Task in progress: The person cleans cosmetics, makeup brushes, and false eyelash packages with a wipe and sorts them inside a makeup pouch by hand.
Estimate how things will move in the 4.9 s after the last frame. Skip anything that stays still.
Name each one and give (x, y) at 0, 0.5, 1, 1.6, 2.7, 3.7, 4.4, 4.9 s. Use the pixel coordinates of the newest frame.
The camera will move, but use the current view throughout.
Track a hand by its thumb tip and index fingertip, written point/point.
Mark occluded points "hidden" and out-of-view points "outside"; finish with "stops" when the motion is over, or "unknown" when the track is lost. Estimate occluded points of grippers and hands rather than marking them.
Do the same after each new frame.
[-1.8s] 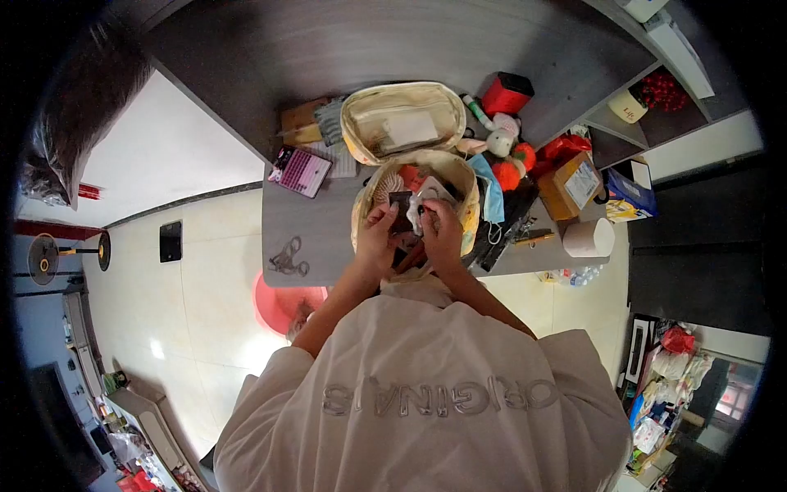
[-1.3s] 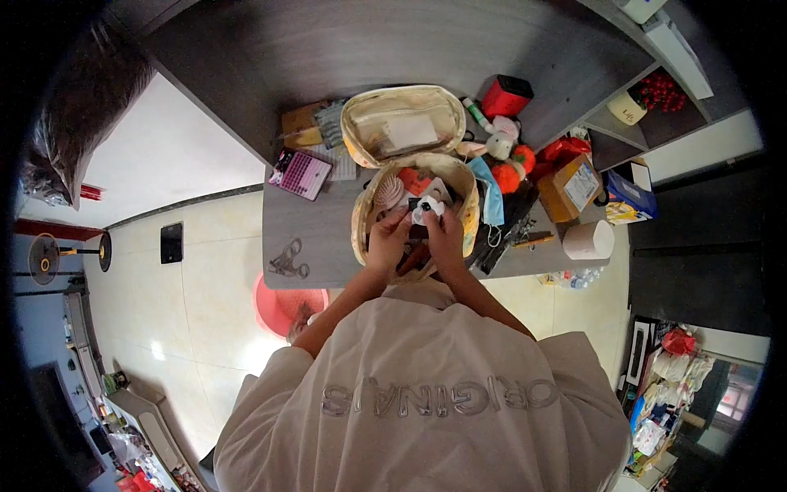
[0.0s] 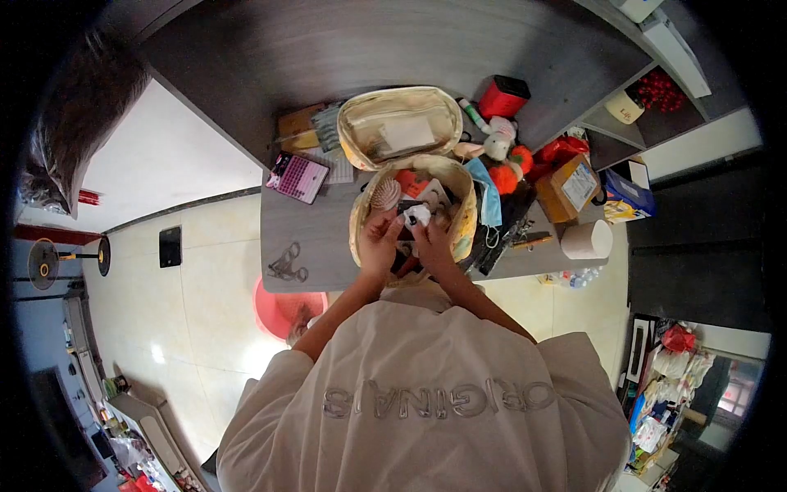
white cleaning wipe: (418, 215) (425, 213) (400, 227) (422, 216) stops
small dark makeup compact: (403, 220) (407, 217) (391, 208) stops
green false eyelash box: (326, 128) (326, 128) (326, 128) (326, 128) (326, 128) (326, 128) (326, 123) (300, 145)
left hand: (401, 218)/(403, 211) (409, 223)/(410, 220) (379, 215)/(383, 212) (387, 211)/(381, 198) (361, 209)/(357, 195) (336, 178)/(332, 181) (330, 147)/(324, 151) (292, 179)/(291, 176)
right hand: (410, 233)/(416, 224) (423, 221)/(424, 219) (401, 236)/(407, 241) (425, 221)/(424, 223) (422, 224)/(425, 219) stops

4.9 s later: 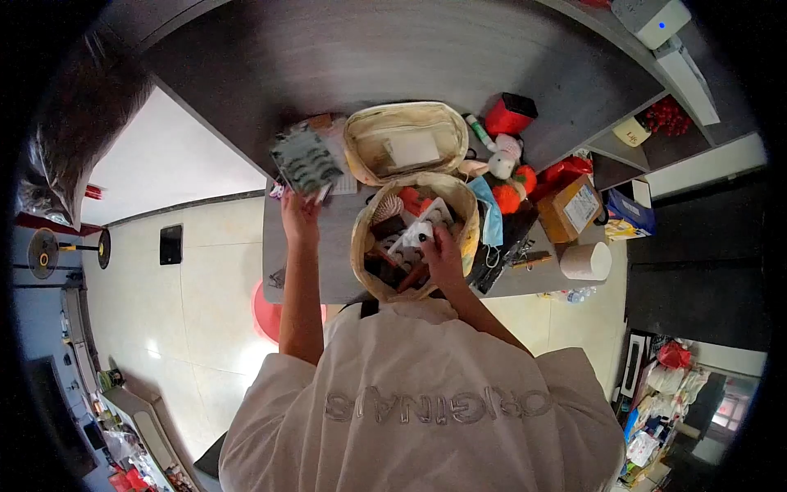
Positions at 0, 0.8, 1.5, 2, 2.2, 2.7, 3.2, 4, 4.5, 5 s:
white cleaning wipe: (419, 232) (383, 246) (393, 237) (384, 233) (381, 237) (377, 242) (404, 210) (436, 196) (450, 198) (448, 190)
green false eyelash box: (306, 161) (395, 203) (391, 211) (390, 206) (389, 206) (383, 209) (391, 224) (416, 237) (416, 242) (421, 244)
left hand: (297, 193)/(296, 189) (370, 223)/(385, 209) (368, 224)/(385, 216) (367, 224)/(384, 214) (365, 224)/(382, 214) (358, 220)/(377, 209) (363, 225)/(381, 211) (399, 239)/(410, 230) (395, 245)/(407, 232) (401, 248)/(413, 238)
right hand: (423, 242)/(427, 233) (400, 255)/(393, 237) (401, 261)/(401, 240) (396, 247)/(391, 234) (395, 252)/(388, 239) (391, 256)/(384, 245) (418, 227)/(415, 214) (440, 211)/(445, 198) (454, 211)/(460, 201) (454, 207)/(457, 195)

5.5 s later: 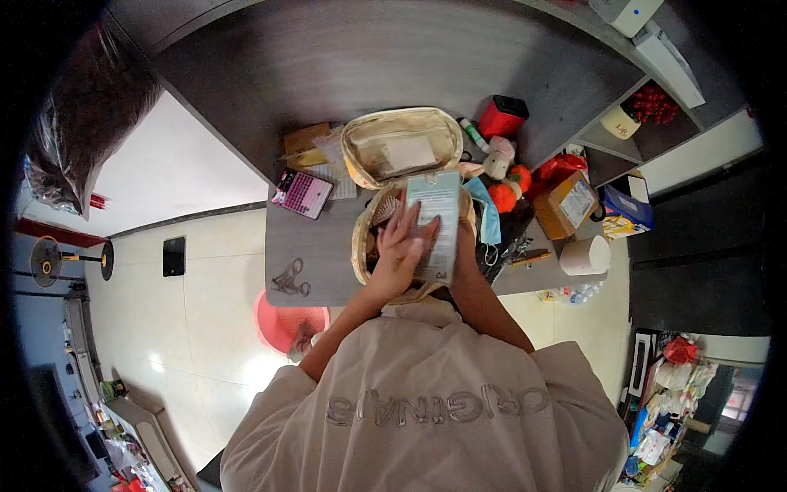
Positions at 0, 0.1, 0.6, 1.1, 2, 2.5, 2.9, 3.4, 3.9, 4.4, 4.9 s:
white cleaning wipe: (447, 192) (448, 193) (454, 200) (403, 252) (385, 230) (406, 227) (377, 256) (412, 232) (433, 257) (442, 237) (438, 235)
green false eyelash box: (432, 226) (430, 229) (417, 234) (392, 220) (395, 221) (375, 215) (382, 216) (397, 219) (408, 235) (412, 231) (415, 240)
left hand: (424, 247)/(419, 212) (422, 237)/(404, 199) (411, 232)/(408, 219) (371, 208)/(377, 201) (362, 207)/(374, 211) (349, 203)/(357, 199) (361, 209)/(366, 203) (381, 218)/(377, 201) (406, 235)/(384, 198) (405, 226)/(388, 189) (407, 236)/(408, 203)
right hand: (445, 212)/(438, 202) (443, 213)/(430, 204) (464, 213)/(467, 197) (421, 264)/(411, 256) (393, 244)/(386, 235) (418, 240)/(411, 229) (390, 271)/(382, 260) (417, 250)/(415, 234) (432, 244)/(427, 230) (448, 238)/(450, 231) (446, 239)/(448, 230)

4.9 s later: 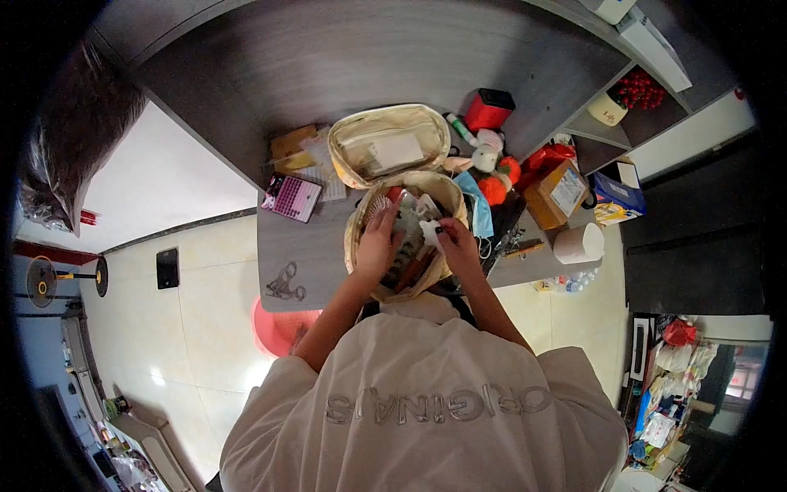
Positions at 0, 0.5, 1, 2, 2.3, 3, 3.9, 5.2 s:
white cleaning wipe: (430, 231) (424, 237) (416, 238) (387, 205) (386, 209) (402, 217) (404, 220) (411, 190)
clear pink false eyelash package: (317, 148) (317, 148) (317, 148) (317, 148) (317, 148) (320, 144) (294, 144) (399, 225)
left hand: (399, 234)/(398, 201) (406, 232)/(402, 203) (402, 237)/(396, 205) (342, 197)/(330, 171) (343, 187)/(327, 162) (338, 173)/(330, 154) (296, 158)/(288, 153) (387, 224)/(388, 207)
right hand: (439, 234)/(440, 226) (432, 239)/(433, 231) (428, 245)/(428, 232) (396, 209)/(394, 198) (397, 217)/(395, 204) (414, 225)/(412, 209) (417, 228)/(415, 214) (422, 202)/(419, 192)

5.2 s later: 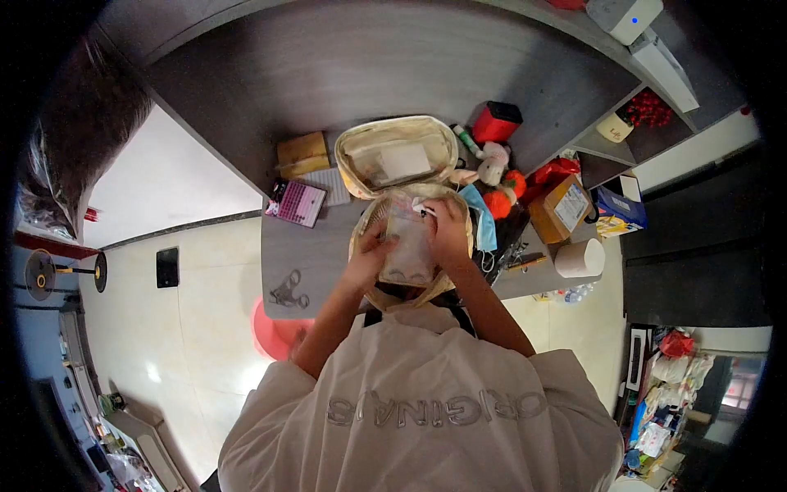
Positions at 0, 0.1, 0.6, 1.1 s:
white cleaning wipe: (419, 205) (419, 205) (410, 226) (440, 209)
clear pink false eyelash package: (407, 241) (409, 240) (410, 261) (425, 245)
left hand: (395, 239)/(396, 222) (397, 238)/(398, 220) (405, 255)/(406, 228) (403, 248)/(404, 224)
right hand: (430, 218)/(428, 207) (429, 216)/(429, 205) (420, 231)/(418, 219) (451, 219)/(450, 208)

